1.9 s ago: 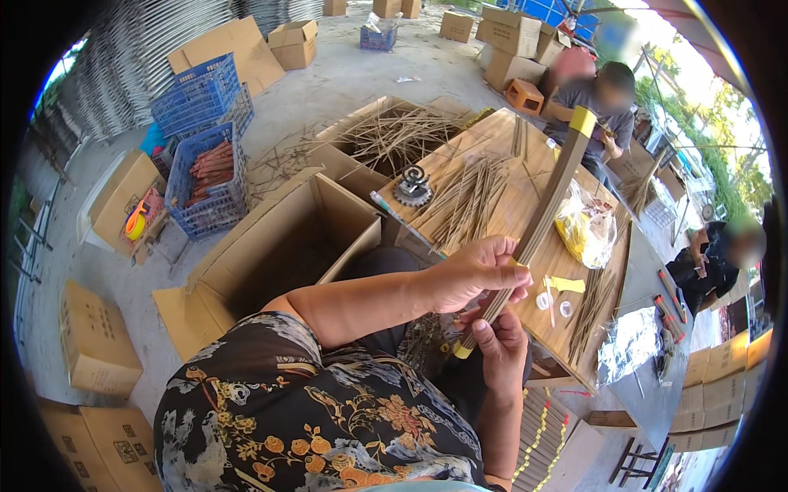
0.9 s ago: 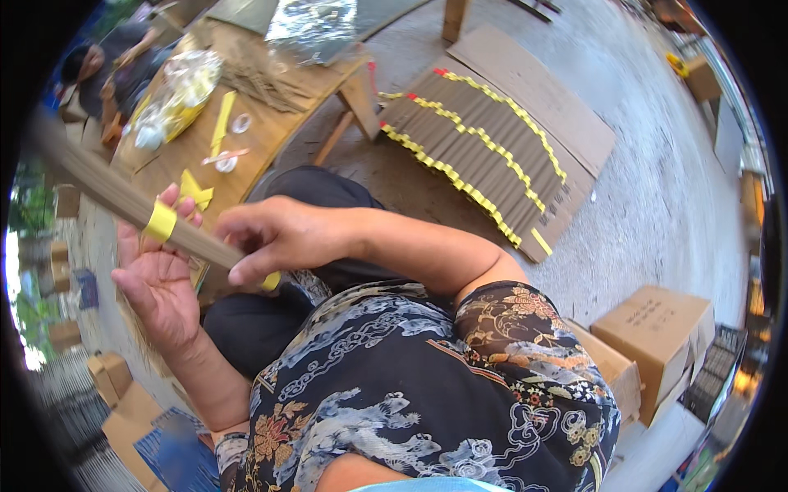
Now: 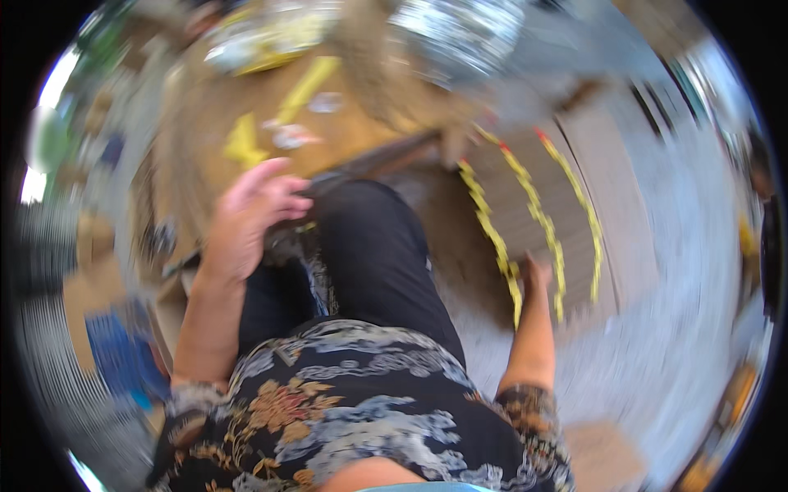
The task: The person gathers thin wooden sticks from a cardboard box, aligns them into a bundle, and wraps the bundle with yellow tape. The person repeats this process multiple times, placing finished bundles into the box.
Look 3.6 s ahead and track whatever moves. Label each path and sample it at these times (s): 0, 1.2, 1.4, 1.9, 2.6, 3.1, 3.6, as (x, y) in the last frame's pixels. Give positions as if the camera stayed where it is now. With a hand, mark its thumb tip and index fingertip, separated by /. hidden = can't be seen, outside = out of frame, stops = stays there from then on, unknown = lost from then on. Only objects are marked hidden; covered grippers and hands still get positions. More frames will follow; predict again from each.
bunch of loose thin wooden sticks: hidden hidden hidden hidden hidden (261, 337) (243, 336)
left hand: (275, 186)/(284, 165) (275, 338)/(278, 339) (270, 341)/(272, 341) (284, 333)/(286, 335) (273, 332)/(274, 333) (260, 340)/(262, 335) (246, 340)/(246, 336)
right hand: (526, 252)/(527, 264) (395, 138)/(411, 142) (398, 135)/(414, 140) (414, 133)/(429, 137) (421, 131)/(436, 131) (387, 139)/(403, 142) (370, 151)/(377, 153)

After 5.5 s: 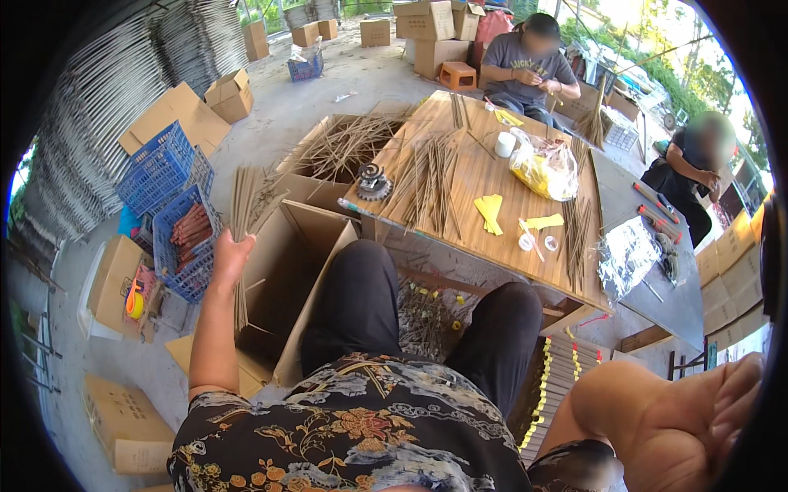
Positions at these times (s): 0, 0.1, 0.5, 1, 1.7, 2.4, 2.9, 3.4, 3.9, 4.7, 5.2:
bunch of loose thin wooden sticks: (241, 240) (230, 232) (218, 180) (205, 182) (207, 199) (260, 230) (329, 216) (397, 232) (423, 226) (456, 184) (491, 153)
single thin wooden stick: hidden (255, 317) (303, 244) (278, 256) (342, 235) hidden hidden hidden hidden hidden hidden
stack of yellow paper strips: (489, 213) (489, 213) (489, 213) (489, 213) (489, 213) (489, 213) (489, 213) (489, 213) (508, 204) (518, 203) (518, 203)
white glue spatula: (532, 240) (532, 240) (532, 240) (532, 240) (532, 240) (532, 240) (532, 240) (532, 240) (532, 240) (551, 241) (551, 247)
small white plastic cap: (526, 242) (526, 242) (526, 242) (526, 242) (526, 242) (526, 242) (526, 242) (526, 242) (526, 242) (547, 247) (546, 248)
left hand: (253, 235)/(247, 233) (243, 223)/(236, 224) (219, 145)/(209, 148) (188, 144)/(183, 151) (169, 169)/(169, 184) (234, 195)/(235, 206) (322, 176)/(335, 174) (397, 191)/(401, 194) (424, 187)/(422, 190) (464, 152)/(456, 151) (520, 170)/(511, 153)

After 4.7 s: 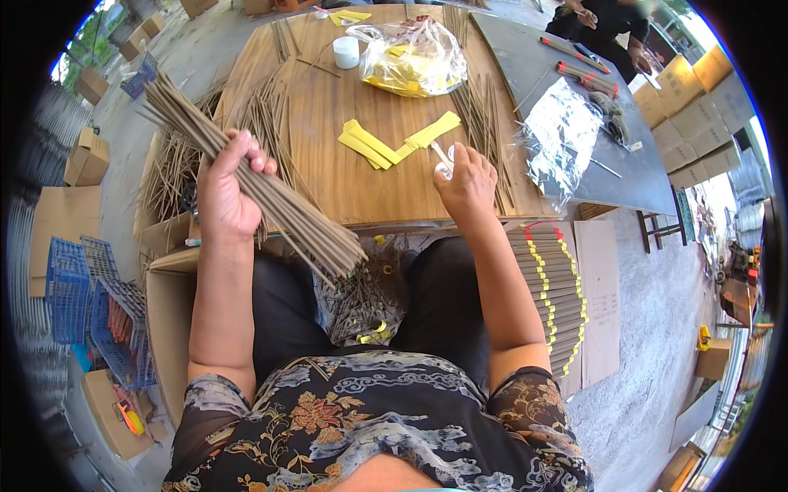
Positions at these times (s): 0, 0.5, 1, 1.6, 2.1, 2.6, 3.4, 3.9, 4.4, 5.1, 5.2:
bunch of loose thin wooden sticks: (259, 184) (299, 97) (275, 102) (343, 101) (309, 115) (268, 143) (338, 102) (353, 103) (344, 116) (296, 116) (298, 118)
left hand: (244, 135)/(236, 137) (344, 106)/(324, 83) (335, 107)/(302, 66) (355, 112)/(343, 106) (336, 115)/(326, 105) (285, 120)/(276, 110) (356, 100)/(335, 81) (364, 114)/(354, 95) (358, 119)/(351, 111) (311, 93)/(304, 79) (316, 99)/(309, 84)
right hand: (437, 172)/(455, 146) (324, 175)/(323, 157) (314, 173)/(317, 153) (333, 153)/(331, 128) (321, 176)/(322, 155) (306, 224)/(315, 213) (343, 166)/(342, 160) (357, 152)/(357, 143) (335, 168)/(337, 170) (318, 181)/(329, 177) (317, 179)/(328, 176)

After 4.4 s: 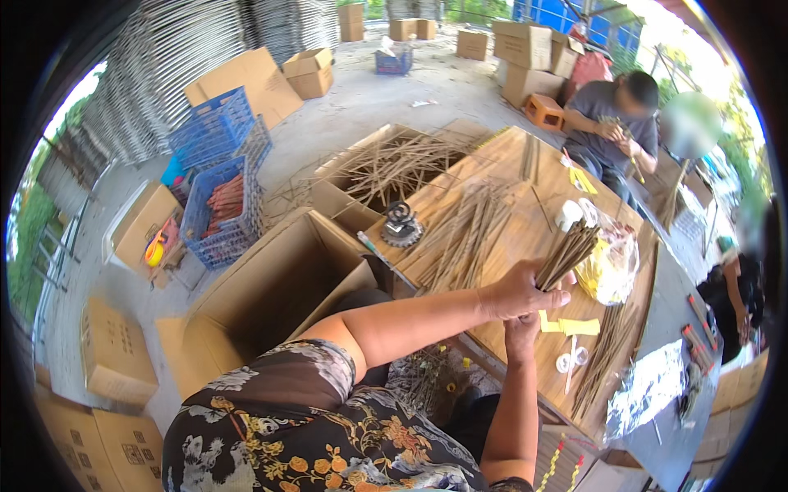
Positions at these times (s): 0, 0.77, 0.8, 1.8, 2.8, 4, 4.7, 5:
bunch of loose thin wooden sticks: (549, 276) (530, 252) (530, 255) (503, 264) (524, 263) (528, 254) (535, 243) (538, 261)
left hand: (564, 293)/(562, 282) (565, 261)/(565, 244) (564, 267)/(565, 250) (527, 219)/(529, 225) (508, 289)/(515, 274) (414, 134)/(409, 132) (567, 253)/(576, 221) (572, 271)/(580, 240)
right hand: (507, 299)/(507, 301) (495, 299)/(501, 302) (496, 298)/(501, 301) (475, 313)/(480, 321) (491, 305)/(493, 314) (493, 304)/(496, 317) (490, 305)/(496, 306) (500, 296)/(507, 289)

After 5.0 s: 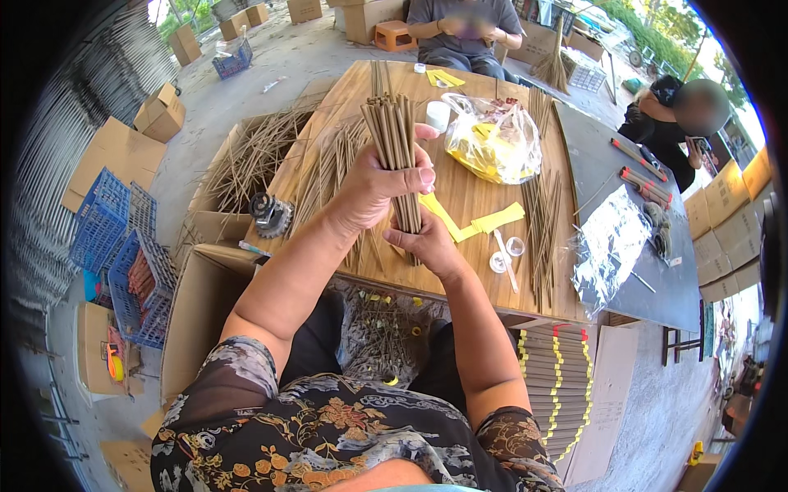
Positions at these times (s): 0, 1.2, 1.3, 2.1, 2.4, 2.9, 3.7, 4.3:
bunch of loose thin wooden sticks: (401, 178) (354, 238) (348, 248) (344, 244) (341, 245) (343, 252) (345, 255) (355, 273)
left hand: (431, 172)/(432, 135) (360, 183)/(360, 189) (349, 191)/(349, 196) (352, 209)/(354, 213) (346, 212)/(353, 214) (336, 218)/(346, 203) (337, 226)/(351, 201) (307, 205)/(307, 194)
right hand: (387, 232)/(394, 221) (347, 282)/(360, 287) (343, 294)/(354, 297) (343, 296)/(356, 308) (340, 305)/(349, 310) (345, 314)/(356, 321) (355, 309)/(358, 322) (357, 335)/(369, 344)

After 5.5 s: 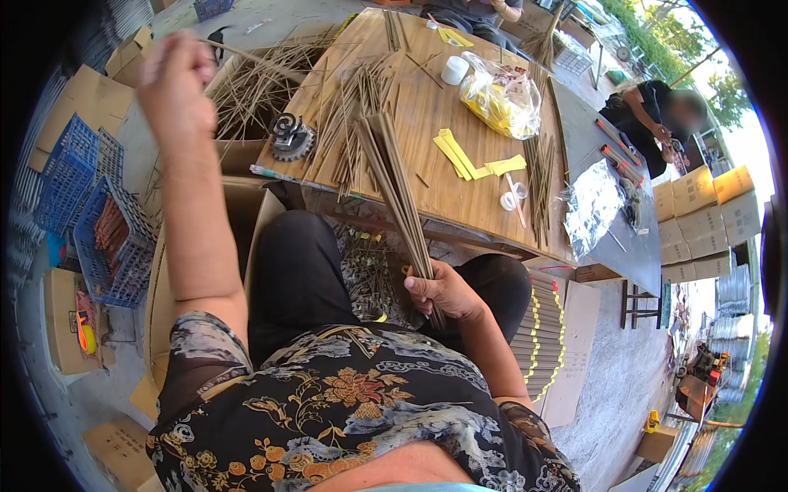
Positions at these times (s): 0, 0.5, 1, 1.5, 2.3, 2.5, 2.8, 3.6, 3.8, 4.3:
bunch of loose thin wooden sticks: (405, 221) (408, 205) (397, 214) (407, 220) (465, 109) (467, 126) (462, 117) (406, 154) (371, 144) (291, 137)
left hand: (182, 39)/(188, 41) (251, 72)/(243, 65) (394, 177)/(402, 168) (405, 186)/(416, 175) (532, 134)/(519, 122) (514, 138)/(503, 131) (507, 128)/(490, 127) (412, 92)/(407, 110) (374, 94)/(373, 115) (261, 86)/(268, 105)
right hand: (406, 282)/(414, 285) (405, 266)/(412, 274) (418, 264)/(404, 288) (425, 269)/(409, 294) (429, 183)/(435, 172) (430, 167)/(435, 151) (428, 166)/(433, 154) (396, 204)/(403, 215) (377, 207)/(391, 213) (375, 221)/(382, 224)

